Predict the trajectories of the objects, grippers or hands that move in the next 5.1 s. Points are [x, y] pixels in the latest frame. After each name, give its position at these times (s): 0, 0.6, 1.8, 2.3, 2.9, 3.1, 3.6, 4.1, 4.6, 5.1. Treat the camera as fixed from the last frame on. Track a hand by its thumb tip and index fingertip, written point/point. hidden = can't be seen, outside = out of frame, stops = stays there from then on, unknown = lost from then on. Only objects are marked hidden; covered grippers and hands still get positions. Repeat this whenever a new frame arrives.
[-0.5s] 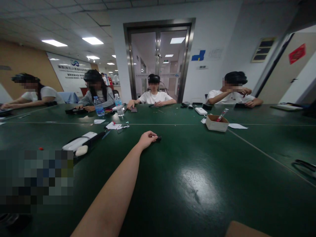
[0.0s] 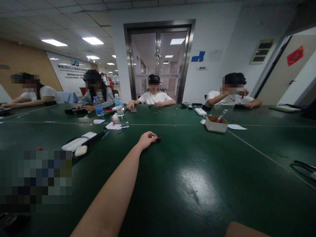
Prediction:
small black USB device: [158, 139] [157, 132] [161, 135] stops

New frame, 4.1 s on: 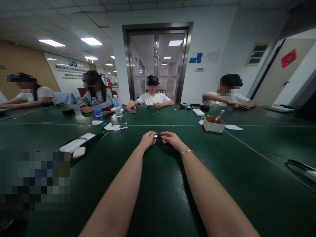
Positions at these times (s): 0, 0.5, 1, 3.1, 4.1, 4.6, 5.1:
small black USB device: [159, 136] [159, 136] [158, 137] [80, 188] [157, 138] [157, 137] [155, 134]
left hand: [157, 133]/[159, 134] [157, 135]/[158, 133] [157, 133]/[157, 134] [86, 187]/[95, 182] [163, 140]/[161, 140] [162, 138]/[162, 136] [157, 131]/[158, 131]

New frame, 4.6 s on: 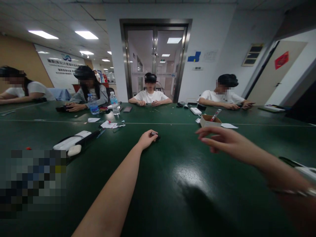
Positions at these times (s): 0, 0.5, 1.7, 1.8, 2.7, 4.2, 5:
left hand: [159, 136]/[159, 134] [155, 129]/[155, 129] [154, 133]/[155, 131] [155, 133]/[155, 131] [155, 130]/[154, 133] [155, 130]/[155, 133] [153, 130]/[154, 130]

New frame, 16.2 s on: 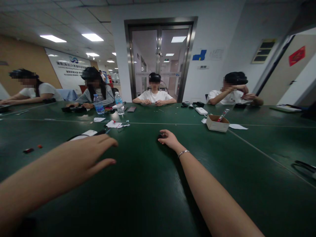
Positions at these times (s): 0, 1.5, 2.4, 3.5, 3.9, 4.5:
right hand: [161, 140]/[161, 132] [160, 138]/[160, 136] [162, 136]/[162, 131] [164, 135]/[163, 131] stops

